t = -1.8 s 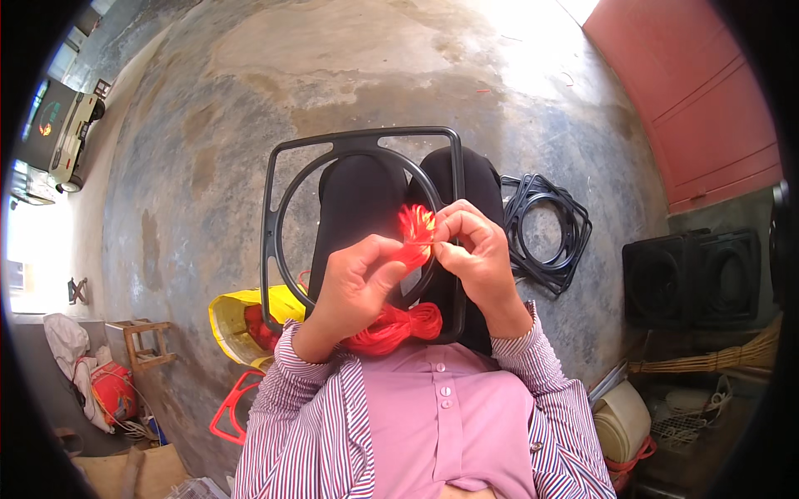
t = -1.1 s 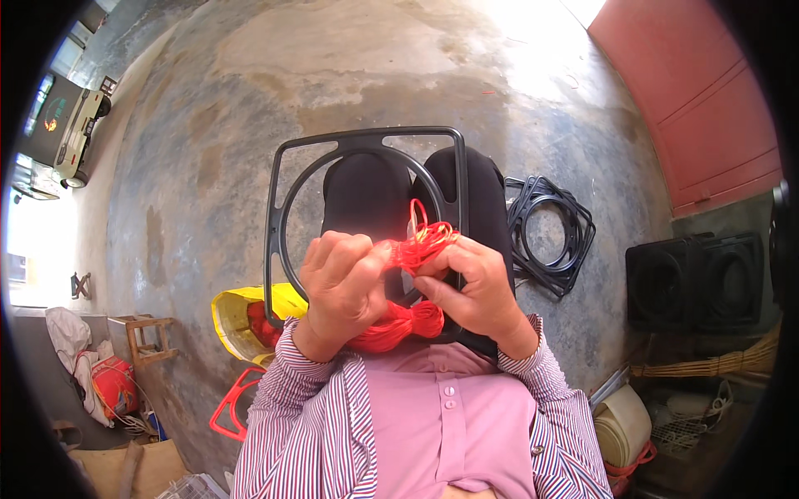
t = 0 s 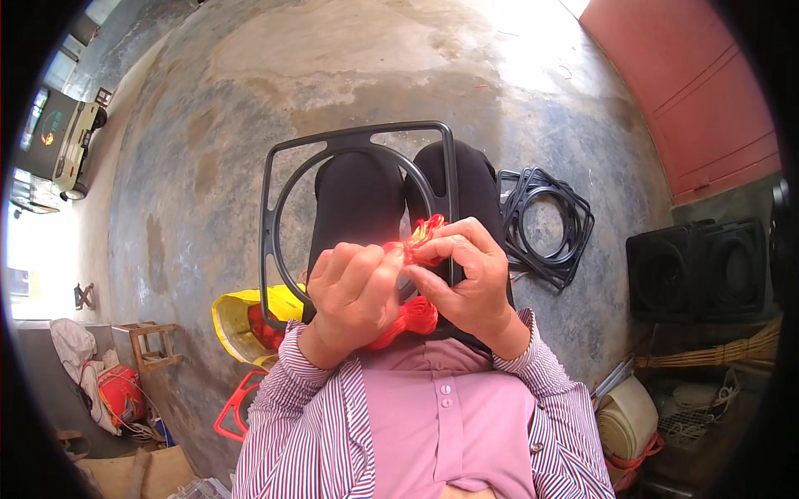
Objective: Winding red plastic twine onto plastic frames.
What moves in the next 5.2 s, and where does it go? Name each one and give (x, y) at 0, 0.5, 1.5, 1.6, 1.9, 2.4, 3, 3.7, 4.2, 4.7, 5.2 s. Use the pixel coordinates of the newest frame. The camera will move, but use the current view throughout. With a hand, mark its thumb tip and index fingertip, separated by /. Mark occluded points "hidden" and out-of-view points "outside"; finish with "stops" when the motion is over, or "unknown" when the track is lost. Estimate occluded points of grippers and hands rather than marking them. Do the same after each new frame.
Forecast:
loose bundle of red plastic twine: (411, 247) (412, 262) (396, 271) (394, 272) (404, 276) (395, 263) (399, 269) (392, 263) (373, 254) (370, 251) (359, 251)
left hand: (383, 263)/(394, 256) (384, 269)/(395, 265) (398, 271)/(400, 257) (400, 275)/(401, 263) (399, 278)/(399, 273) (402, 273)/(400, 265) (385, 281)/(387, 274) (376, 276)/(375, 273) (356, 275)/(371, 263) (356, 267)/(369, 256) (335, 254)/(351, 263)
right hand: (418, 265)/(427, 255) (442, 246)/(441, 248) (405, 288)/(402, 244) (408, 287)/(406, 248) (434, 287)/(433, 272) (406, 281)/(414, 244) (429, 288)/(431, 220) (466, 273)/(473, 221) (481, 276)/(485, 269) (446, 256)/(442, 249) (440, 254)/(441, 237)

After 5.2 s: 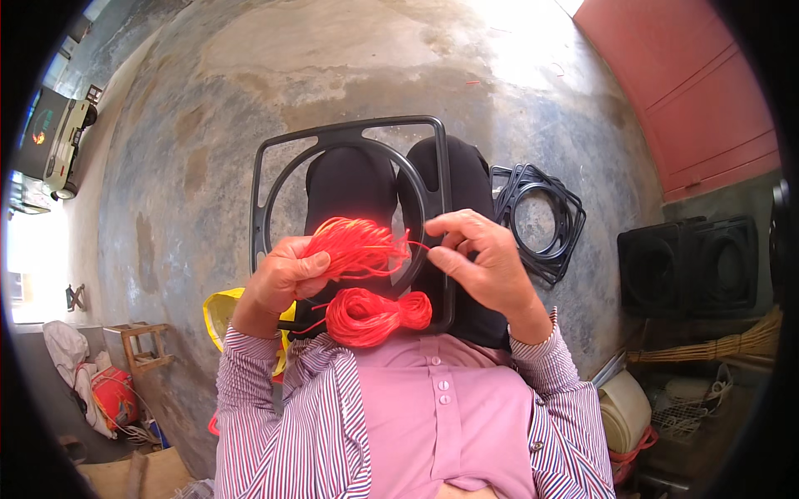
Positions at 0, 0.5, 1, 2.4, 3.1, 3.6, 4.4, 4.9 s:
loose bundle of red plastic twine: (353, 247) (346, 249) (368, 266) (380, 264) stops
left hand: (329, 251)/(345, 259) (330, 258)/(344, 255) (386, 274)/(381, 255) (373, 260)/(370, 257) (361, 256)/(356, 249) (373, 265)/(367, 252) (374, 266)/(371, 258) (367, 262)/(363, 259)
right hand: (436, 250)/(436, 233) (416, 257)/(413, 247) (397, 269)/(397, 265) (397, 269)/(400, 258) (398, 254)/(401, 241) (384, 263)/(390, 254) (388, 265)/(394, 260) (403, 274)/(407, 268)

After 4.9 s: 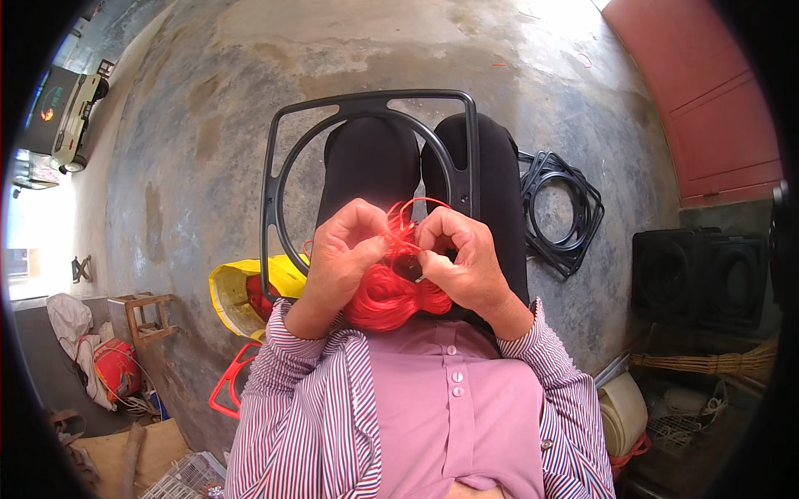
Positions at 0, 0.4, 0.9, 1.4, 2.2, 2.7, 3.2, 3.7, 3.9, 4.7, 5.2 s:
left hand: (388, 240)/(383, 237) (394, 247)/(393, 237) (392, 239)/(391, 236) (386, 235)/(385, 232) (367, 235)/(372, 227) (365, 231)/(369, 223) (370, 228)/(375, 220) (383, 233)/(382, 228) (368, 220)/(368, 214) stops
right hand: (425, 255)/(430, 249) (424, 251)/(426, 243) (417, 242)/(420, 235) (396, 243)/(400, 235) (418, 232)/(419, 226) (430, 231)/(433, 231) (429, 221)/(435, 219) (401, 252)/(408, 243) (415, 261)/(420, 259) (396, 240)/(395, 229) (428, 239)/(430, 241)

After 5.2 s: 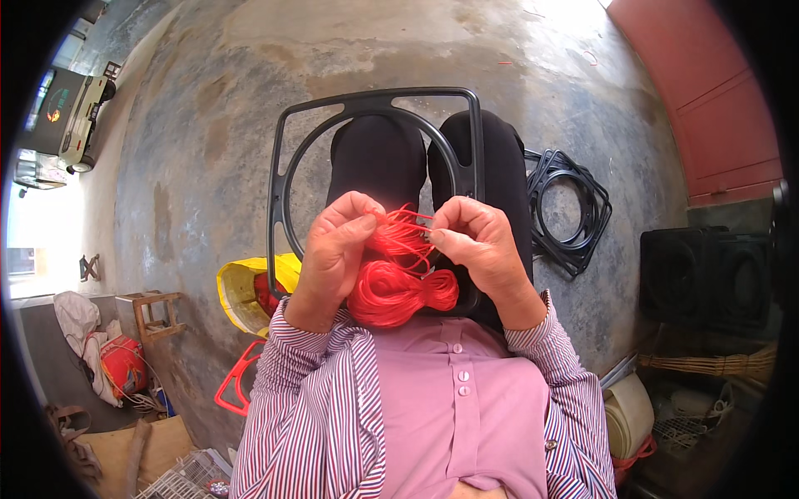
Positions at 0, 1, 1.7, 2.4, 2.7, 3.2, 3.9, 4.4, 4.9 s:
left hand: (371, 219)/(373, 215) (390, 230)/(395, 226) (399, 232)/(397, 234) (390, 217)/(395, 220) (394, 220)/(399, 223) (376, 209)/(381, 210) (384, 210)/(389, 213) (393, 218)/(392, 224) (401, 225)/(401, 218)
right hand: (433, 235)/(435, 237) (405, 238)/(410, 229) (418, 236)/(423, 228) (424, 234)/(424, 222) (409, 242)/(419, 224) (445, 304)/(441, 294) (436, 217)/(433, 207) (417, 219)/(417, 220) (429, 215)/(428, 215)

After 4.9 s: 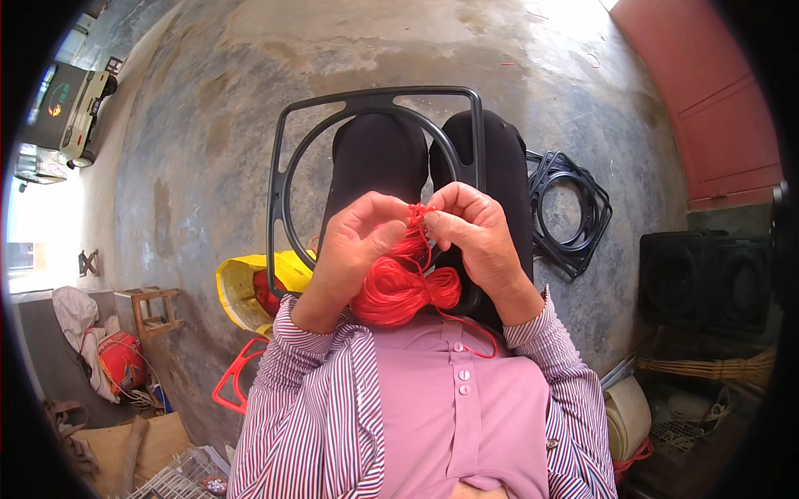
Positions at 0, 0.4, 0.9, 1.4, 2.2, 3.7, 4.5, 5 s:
left hand: (403, 223)/(403, 216) (400, 225)/(398, 224) (403, 227)/(400, 231) (398, 231)/(392, 224) (406, 232)/(400, 226) (389, 238)/(389, 234) (400, 241)/(403, 233) (393, 230)/(391, 224)
right hand: (432, 214)/(430, 214) (427, 227)/(424, 228) (418, 237)/(417, 231) (454, 215)/(450, 216) (417, 239)/(419, 231) (430, 230)/(431, 230) (421, 244)/(423, 241) (434, 247)/(437, 242)

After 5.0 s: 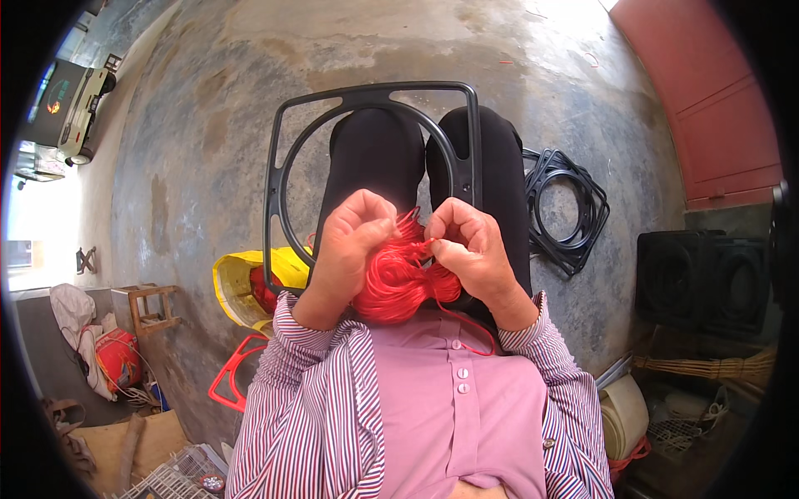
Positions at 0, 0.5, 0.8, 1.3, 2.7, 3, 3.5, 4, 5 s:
loose bundle of red plastic twine: (403, 237) (411, 242) (409, 237) (412, 239) (409, 248) stops
left hand: (389, 223)/(387, 218) (411, 232)/(406, 226) (400, 222)/(396, 219) (406, 223)/(406, 222) (406, 237)/(402, 227) (414, 242)/(405, 232) (412, 249)/(404, 238) (408, 251)/(403, 241) (408, 241)/(404, 231)
right hand: (430, 241)/(433, 235) (436, 226)/(440, 221) (445, 217)/(445, 208) (424, 224)/(424, 222) (420, 245)/(420, 240) (424, 240)/(423, 231) (425, 247)/(424, 235) (440, 232)/(440, 225) (424, 235)/(428, 228)

